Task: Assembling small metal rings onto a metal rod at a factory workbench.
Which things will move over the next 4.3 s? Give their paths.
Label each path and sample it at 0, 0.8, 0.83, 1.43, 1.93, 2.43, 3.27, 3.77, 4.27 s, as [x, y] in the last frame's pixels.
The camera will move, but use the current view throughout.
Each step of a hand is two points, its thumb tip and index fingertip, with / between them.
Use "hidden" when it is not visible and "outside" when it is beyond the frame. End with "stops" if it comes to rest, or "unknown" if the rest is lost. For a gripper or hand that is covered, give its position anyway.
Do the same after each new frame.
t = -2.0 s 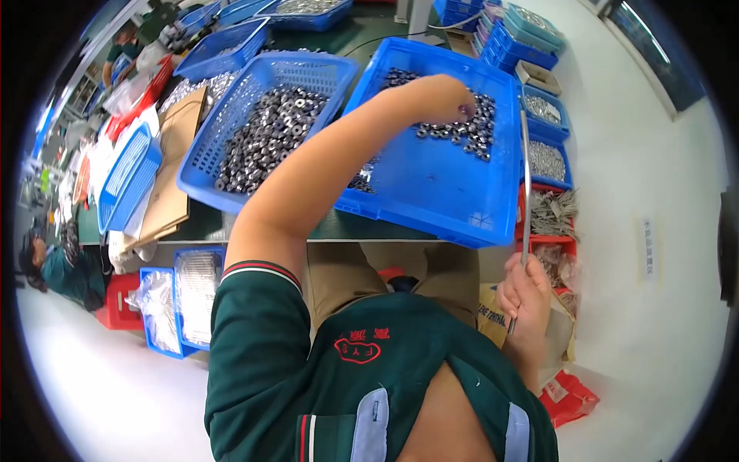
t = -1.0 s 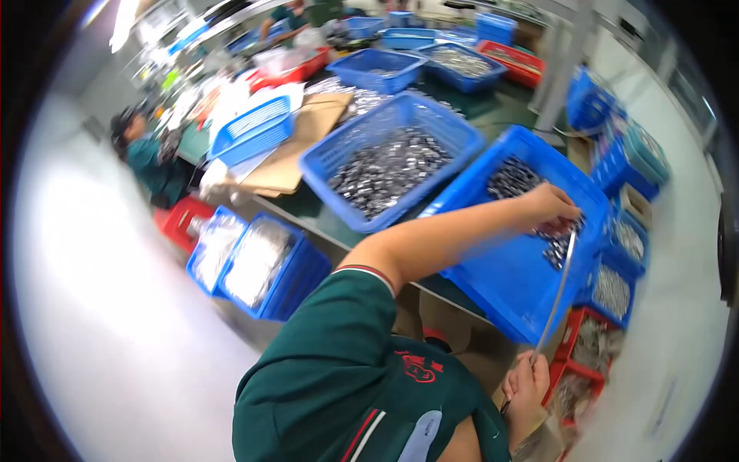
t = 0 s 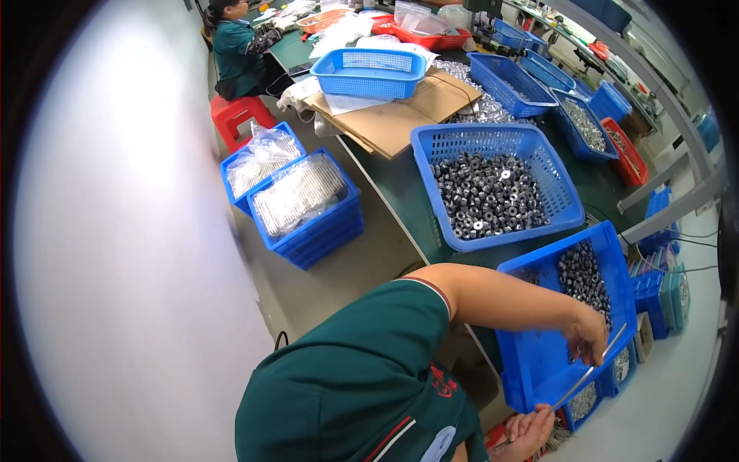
long metal rod: [576, 387] [566, 398] [568, 398] [559, 403] [560, 390] [558, 388] [568, 391] [559, 406] [557, 401]
small metal ring: [596, 363] [575, 390] [574, 392] [566, 397] [565, 385] [562, 382] [580, 382] [571, 398] [567, 393]
small metal ring: hidden hidden hidden hidden [616, 324] [615, 324] [584, 376] [575, 394] [571, 389]
left hand: [600, 362]/[600, 359] [568, 352]/[573, 351] [568, 352]/[572, 351] [581, 344]/[581, 342] [618, 313]/[618, 322] [618, 316]/[618, 322] [588, 369]/[585, 375] [561, 339]/[565, 339] [564, 333]/[565, 328]
right hand: [550, 409]/[539, 408] [541, 420]/[532, 417] [540, 421]/[531, 417] [528, 423]/[518, 423] [522, 417]/[515, 416] [523, 416]/[513, 415] [539, 414]/[528, 412] [530, 426]/[520, 423] [526, 421]/[518, 419]

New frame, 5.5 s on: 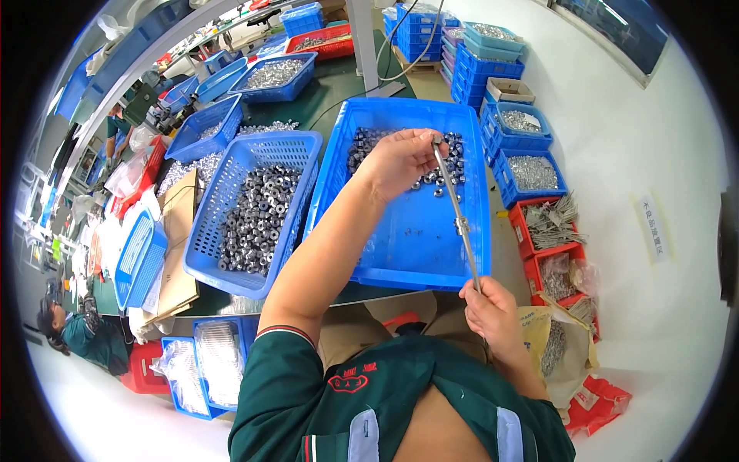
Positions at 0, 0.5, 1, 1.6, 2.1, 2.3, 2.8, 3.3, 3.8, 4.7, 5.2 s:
long metal rod: [465, 238] [484, 228] [490, 241] [484, 250] [470, 249] [469, 250] [475, 244] [480, 247] [477, 251] [480, 251] [466, 257]
small metal ring: [463, 230] [482, 217] [489, 228] [482, 236] [468, 240] [466, 242] [472, 233] [478, 240] [476, 242] [479, 242] [463, 249]
small metal ring: [461, 222] [481, 209] [488, 220] [480, 229] [465, 232] [463, 234] [470, 225] [476, 231] [475, 234] [477, 235] [461, 241]
small metal ring: [438, 140] [479, 201] [486, 213] [479, 221] [463, 225] [461, 226] [469, 217] [476, 224] [473, 226] [476, 227] [458, 233]
small metal ring: hidden hidden hidden hidden [438, 151] [433, 151] [466, 208] [474, 216] [472, 218] [473, 220] [456, 226]
left hand: [426, 132]/[436, 134] [468, 183]/[474, 192] [434, 190]/[440, 183] [437, 158]/[441, 160] [434, 146]/[441, 149] [432, 149]/[437, 153] [459, 193]/[465, 199] [409, 179]/[413, 176] [405, 199]/[417, 194] [419, 222]/[420, 211] [426, 153]/[425, 151]
right hand: [471, 291]/[465, 296] [481, 277]/[475, 282] [490, 282]/[483, 291] [484, 294]/[480, 298] [476, 297]/[471, 303] [475, 297]/[469, 304] [474, 285]/[468, 290] [480, 290]/[474, 295] [479, 292]/[474, 297] [480, 293]/[476, 298] [471, 299]/[465, 305]

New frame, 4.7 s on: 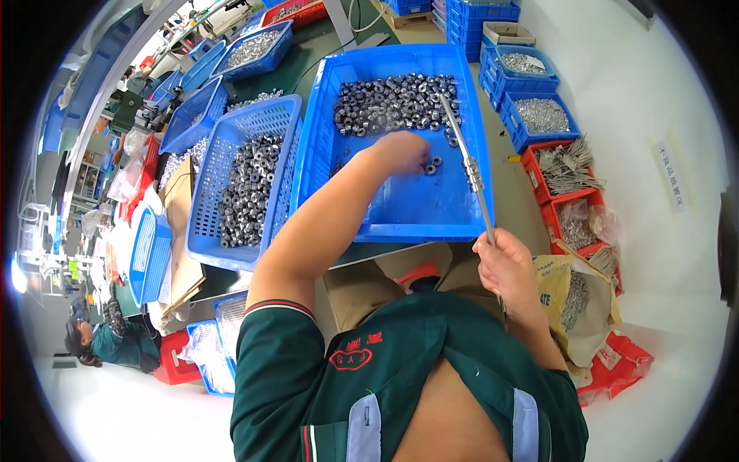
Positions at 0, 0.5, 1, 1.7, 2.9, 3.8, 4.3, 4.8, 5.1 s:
long metal rod: [480, 198] [465, 205] [464, 200] [470, 192] [455, 201] [468, 198] [469, 194] [463, 205] [458, 204]
small metal ring: [478, 187] [461, 196] [461, 192] [468, 186] [455, 203] [468, 196] [470, 197] [463, 206] [460, 208]
small metal ring: [475, 179] [458, 188] [457, 184] [466, 177] [451, 194] [465, 188] [467, 188] [460, 198] [455, 199]
small metal ring: [472, 171] [453, 179] [453, 175] [462, 168] [448, 185] [461, 179] [464, 180] [455, 189] [452, 190]
small metal ring: [469, 163] [451, 171] [448, 166] [460, 159] [443, 176] [458, 170] [461, 172] [452, 182] [448, 183]
small metal ring: hidden [417, 102] [412, 97] [457, 151] [438, 168] [454, 161] [458, 163] [448, 173] [443, 174]
small metal ring: hidden hidden hidden hidden [398, 97] [450, 153] [455, 155] [445, 165] [438, 166]
small metal ring: hidden [400, 168] [400, 168] [400, 168] [400, 168] [400, 168] [403, 137] [405, 102] [405, 105]
left hand: [418, 172]/[417, 160] [409, 97]/[409, 95] [406, 90]/[407, 86] [404, 111]/[405, 103] [390, 89]/[403, 93] [416, 129]/[418, 130] [406, 174]/[405, 162] [399, 98]/[408, 103] [400, 96]/[410, 102]
right hand: [484, 244]/[480, 250] [474, 252]/[469, 258] [479, 245]/[471, 256] [478, 234]/[471, 245] [467, 254]/[462, 260] [476, 244]/[470, 250] [479, 245]/[473, 251] [473, 254]/[469, 259] [470, 254]/[466, 260]

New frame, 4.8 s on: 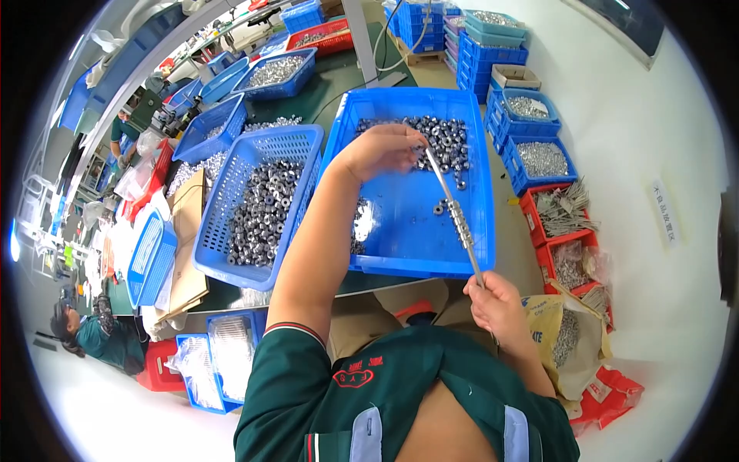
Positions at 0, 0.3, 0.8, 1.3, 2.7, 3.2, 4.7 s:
long metal rod: [468, 243] [464, 241] [471, 235] [482, 234] [470, 237] [473, 230] [486, 232]
small metal ring: [468, 244] [465, 245] [472, 238] [484, 237] [472, 244] [475, 236] [487, 236]
small metal ring: [465, 236] [461, 237] [469, 230] [481, 229] [470, 235] [472, 227] [485, 227]
small metal ring: [462, 228] [459, 228] [467, 222] [479, 222] [466, 227] [470, 219] [484, 220]
small metal ring: [460, 221] [455, 221] [463, 214] [476, 213] [464, 220] [467, 210] [482, 211]
small metal ring: [456, 213] [452, 213] [461, 206] [474, 206] [462, 212] [464, 202] [480, 203]
small metal ring: [454, 204] [448, 205] [458, 197] [471, 197] [458, 203] [462, 193] [478, 196]
small metal ring: [423, 143] [422, 147] [456, 190] [469, 190] [454, 195] [459, 185] [476, 188]
small metal ring: hidden hidden hidden [437, 207] [432, 138] [454, 173] [474, 180]
left hand: [417, 139]/[423, 144] [418, 138]/[426, 144] [454, 185]/[462, 187] [441, 205]/[440, 194] [424, 131]/[433, 132] [448, 170]/[462, 165] [444, 203]/[447, 192]
right hand: [474, 288]/[470, 292] [472, 287]/[468, 293] [477, 280]/[471, 288] [487, 280]/[482, 286] [478, 285]/[473, 291] [482, 276]/[474, 285] [489, 274]/[485, 281]

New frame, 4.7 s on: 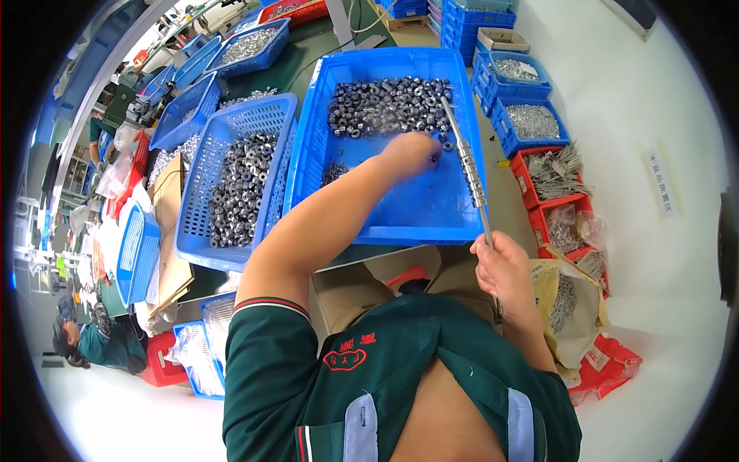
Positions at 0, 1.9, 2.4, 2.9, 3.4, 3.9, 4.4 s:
long metal rod: [478, 199] [494, 209] [464, 210] [466, 203] [485, 200] [488, 208] [470, 211]
small metal ring: [479, 203] [494, 210] [466, 217] [467, 206] [487, 206] [490, 212] [472, 215]
small metal ring: [477, 194] [492, 202] [463, 209] [464, 198] [484, 198] [487, 203] [469, 206]
small metal ring: [475, 186] [490, 194] [460, 200] [461, 189] [482, 189] [485, 195] [466, 199]
small metal ring: [472, 177] [487, 185] [455, 192] [458, 182] [479, 181] [482, 187] [463, 190]
small metal ring: [470, 169] [486, 176] [452, 183] [455, 173] [476, 173] [480, 179] [460, 183]
small metal ring: [468, 161] [483, 167] [448, 176] [451, 165] [475, 165] [477, 172] [455, 174]
small metal ring: [465, 152] [481, 159] [445, 167] [448, 156] [472, 157] [475, 163] [452, 167]
small metal ring: [463, 144] [479, 151] [442, 159] [445, 149] [469, 149] [472, 155] [449, 159]
small metal ring: [434, 158] [476, 143] [437, 153] [443, 141] [466, 141] [468, 148] [446, 151]
small metal ring: hidden hidden [415, 110] [438, 133] [463, 134] [467, 141] [442, 144]
left hand: [432, 169]/[434, 157] [434, 154]/[434, 152] [409, 99]/[420, 103] [437, 125]/[443, 123] [427, 135]/[429, 127] [421, 155]/[420, 148] [417, 122]/[417, 123]
right hand: [482, 244]/[478, 251] [497, 252]/[491, 257] [475, 258]/[469, 263] [473, 251]/[467, 257] [490, 248]/[485, 253] [492, 255]/[487, 258] [478, 259]/[474, 263]

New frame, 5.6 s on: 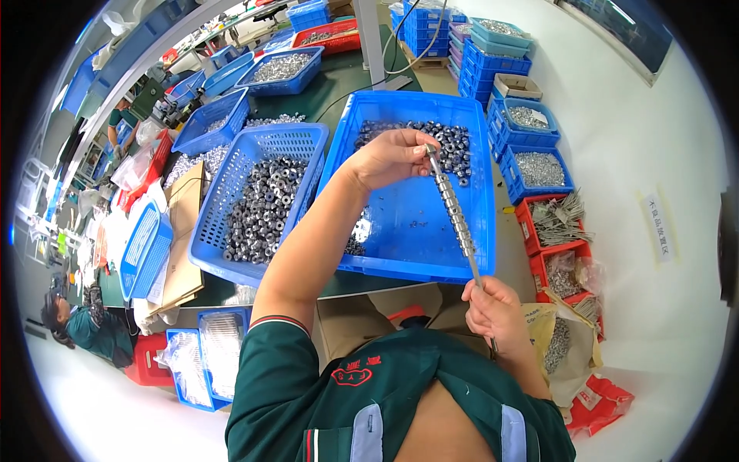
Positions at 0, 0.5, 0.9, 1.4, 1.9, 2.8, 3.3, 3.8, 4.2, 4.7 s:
small metal ring: [463, 236] [463, 235] [465, 231] [478, 233] [479, 234] [466, 241] [477, 231] [475, 234] [474, 236] [463, 237]
small metal ring: [461, 228] [461, 227] [463, 223] [475, 226] [476, 227] [463, 234] [475, 223] [473, 226] [471, 228] [461, 229]
small metal ring: [457, 219] [457, 219] [460, 214] [473, 218] [475, 219] [460, 225] [473, 215] [471, 218] [469, 221] [457, 222]
small metal ring: [454, 211] [455, 210] [458, 205] [471, 210] [473, 211] [457, 217] [470, 207] [468, 210] [467, 213] [455, 214]
small metal ring: [451, 203] [452, 202] [455, 197] [469, 203] [471, 204] [454, 208] [468, 199] [466, 203] [465, 205] [452, 207]
small metal ring: [448, 195] [448, 194] [452, 189] [467, 195] [469, 197] [450, 201] [466, 192] [464, 196] [462, 199] [450, 199]
small metal ring: [445, 187] [446, 185] [449, 181] [465, 187] [466, 190] [447, 192] [464, 184] [462, 188] [460, 192] [447, 191]
small metal ring: [441, 179] [443, 177] [447, 174] [463, 181] [465, 183] [444, 185] [462, 177] [459, 181] [457, 185] [444, 184]
small metal ring: [431, 149] [441, 167] [444, 165] [460, 173] [462, 177] [441, 178] [460, 170] [458, 174] [456, 178] [442, 177]
small metal ring: hidden hidden hidden hidden [424, 184] [424, 141] [457, 163] [455, 167] [453, 171] [439, 170]
left hand: [424, 147]/[436, 144] [432, 159]/[444, 156] [437, 155]/[452, 159] [403, 171]/[409, 168] [425, 183]/[425, 182] [427, 136]/[438, 153] [417, 136]/[421, 146] [407, 177]/[405, 170] [411, 176]/[410, 169] [421, 134]/[430, 136]

